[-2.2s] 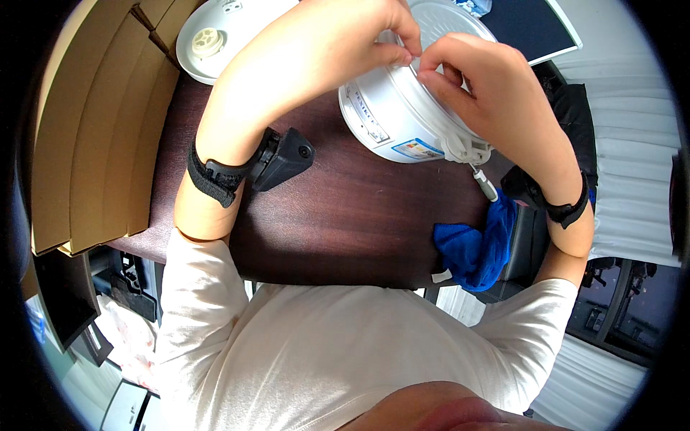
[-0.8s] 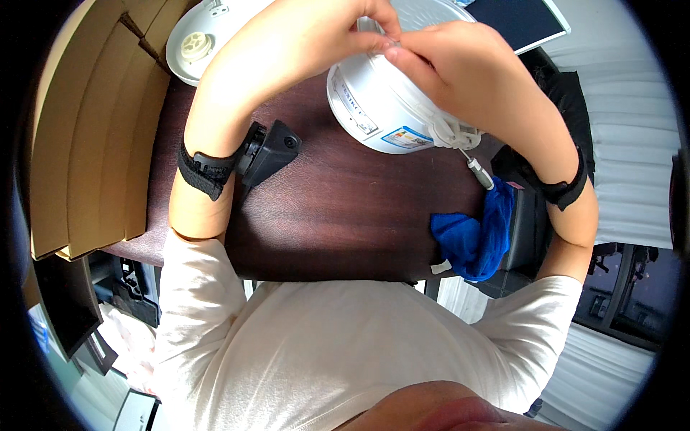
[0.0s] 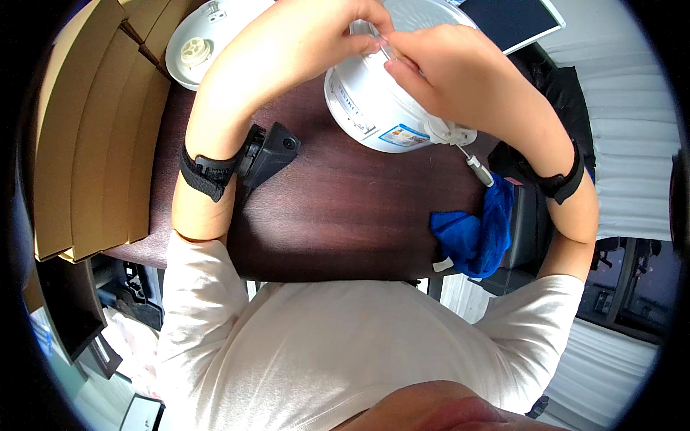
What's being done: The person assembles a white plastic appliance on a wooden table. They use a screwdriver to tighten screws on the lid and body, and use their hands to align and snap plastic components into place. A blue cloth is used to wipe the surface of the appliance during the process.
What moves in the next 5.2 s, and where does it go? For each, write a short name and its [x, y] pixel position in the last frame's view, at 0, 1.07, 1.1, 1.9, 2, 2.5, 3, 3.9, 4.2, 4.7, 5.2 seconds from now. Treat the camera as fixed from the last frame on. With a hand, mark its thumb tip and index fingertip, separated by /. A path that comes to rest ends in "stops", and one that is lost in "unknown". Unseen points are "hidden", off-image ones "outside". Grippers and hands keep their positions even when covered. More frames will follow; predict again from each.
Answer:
small silver screw: [384, 44] [398, 61] stops
small silver screw: hidden hidden hidden [480, 63] [476, 53] [463, 48] [422, 6] [385, 0] [383, 0] [381, 2] [378, 4]
left hand: [378, 46]/[384, 37] [371, 53]/[370, 41] [370, 52]/[369, 40] [446, 62]/[464, 29] [438, 45]/[458, 28] [432, 46]/[437, 34] [484, 188]/[464, 171] [453, 294]/[406, 252] [450, 286]/[410, 249] [402, 47]/[388, 40] [367, 11]/outside
right hand: [384, 71]/[408, 64] [474, 121]/[482, 127] [472, 119]/[481, 126] [494, 60]/[465, 79] [492, 50]/[459, 74] [470, 54]/[458, 60] [415, 0]/[428, 22] outside/[397, 14] outside/[396, 9] outside/[392, 10] outside/[385, 5]

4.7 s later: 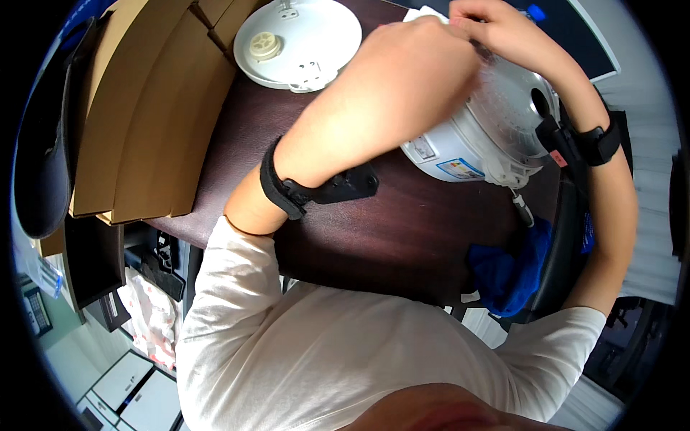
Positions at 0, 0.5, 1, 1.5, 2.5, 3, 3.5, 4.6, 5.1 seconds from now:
left hand: [471, 81]/[458, 71] [440, 39]/[447, 25] [431, 29]/[431, 19] [437, 28]/[432, 17] [443, 25]/[437, 20] [444, 26]/[440, 21] [461, 52]/[427, 38] [453, 47]/[426, 41] [453, 47]/[428, 41]
right hand: [454, 20]/[462, 39] [448, 19]/[455, 33] [449, 21]/[452, 32] [453, 21]/[457, 30] [450, 19]/[454, 29] [460, 25]/[458, 23] [458, 26]/[454, 23] [450, 27]/[454, 35] [449, 23]/[462, 33]

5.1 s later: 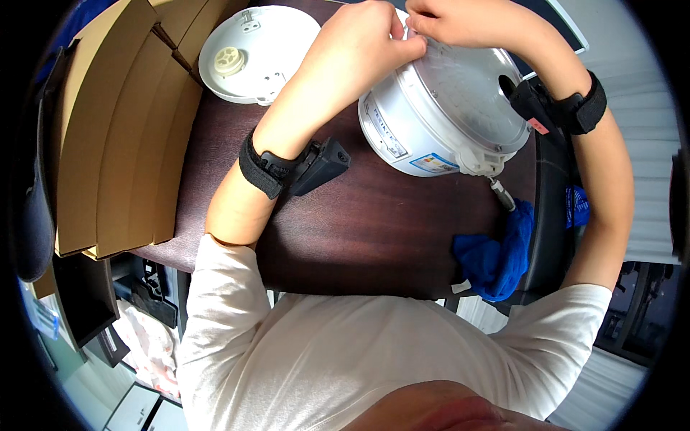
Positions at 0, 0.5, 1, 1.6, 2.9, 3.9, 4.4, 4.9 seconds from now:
white rice cooker with grey base: [443, 95] [443, 95] [443, 95] [443, 95] [433, 79] [461, 124] [473, 144] [489, 169]
grey-handled screwdriver: [497, 186] [497, 186] [497, 186] [497, 186] hidden [491, 176] [518, 183] [542, 223]
left hand: [417, 44]/[392, 40] [419, 45]/[393, 41] [417, 43]/[394, 42] [422, 45]/[392, 43] [406, 42]/outside [462, 75]/[456, 16] [486, 113]/[506, 58] [487, 181]/[537, 156]
right hand: [412, 20]/[426, 29] [410, 23]/[416, 30] [414, 25]/[424, 32] [410, 21]/[426, 29] [468, 126]/[453, 104] [487, 185]/[500, 173] [520, 195]/[528, 191] [534, 240]/[552, 227]

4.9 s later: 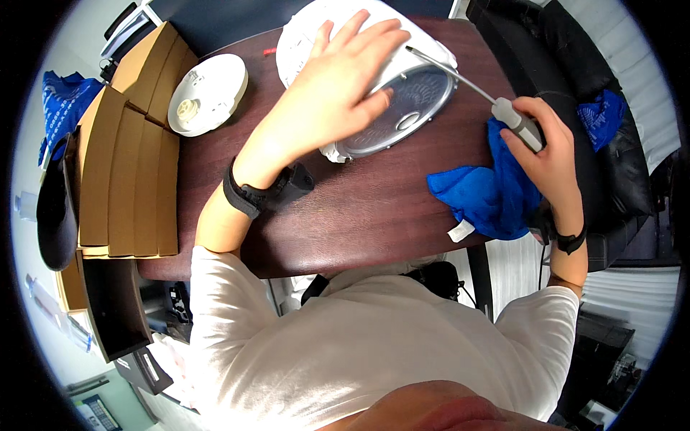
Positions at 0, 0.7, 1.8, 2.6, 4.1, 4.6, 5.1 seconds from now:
white rice cooker with grey base: [367, 73] [358, 59] [356, 60] [356, 60] [346, 83] stops
grey-handled screwdriver: [502, 109] [493, 117] [485, 111] [487, 110] [499, 129] [486, 126] [481, 125]
left hand: [381, 87]/[408, 33] [376, 66]/[400, 18] [379, 65]/[401, 17] [379, 65]/[400, 18] [457, 282]/[479, 262] [420, 276]/[433, 260] [367, 93]/[342, 5]
right hand: [506, 133]/[513, 103] [494, 142]/[503, 116] [492, 134]/[496, 109] [496, 134]/[499, 107] [508, 149]/[502, 133] [492, 150]/[485, 132] [489, 146]/[489, 118]

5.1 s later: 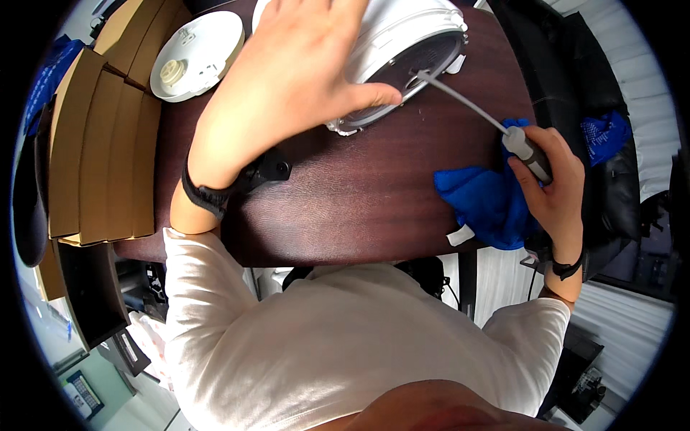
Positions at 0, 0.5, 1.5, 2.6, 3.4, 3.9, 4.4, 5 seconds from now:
white rice cooker with grey base: [372, 48] [369, 48] [368, 48] [362, 36] stops
grey-handled screwdriver: [513, 138] [513, 127] [502, 138] [525, 102] [493, 125] [480, 140] [507, 111] [506, 113]
left hand: [395, 76]/outside [390, 65]/outside [397, 56]/outside [389, 52]/outside [386, 47]/outside [386, 50]/outside [390, 49]/outside [384, 55]/outside
right hand: [512, 158]/[520, 129] [511, 149]/[520, 117] [491, 159]/[498, 135] [522, 119]/[534, 91] [490, 139]/[482, 132] [489, 146]/[465, 164] [497, 129]/[511, 103] [498, 130]/[510, 103]

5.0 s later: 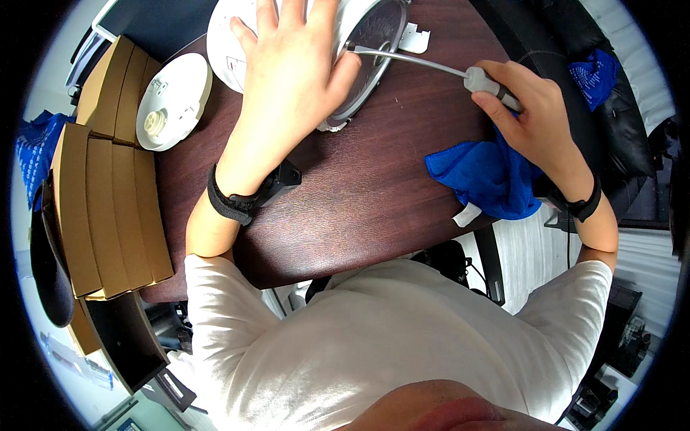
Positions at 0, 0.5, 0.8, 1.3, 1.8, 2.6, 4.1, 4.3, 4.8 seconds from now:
grey-handled screwdriver: [475, 79] [477, 78] [476, 78] [476, 76] [454, 126] [477, 83] stops
right hand: [472, 99]/[477, 67] [474, 97]/[479, 65] [472, 98]/[478, 67] [471, 96]/[477, 65] [466, 123]/[444, 164] [471, 105]/[480, 71] [468, 107]/[476, 72] [467, 105]/[476, 71] [470, 100]/[478, 67]

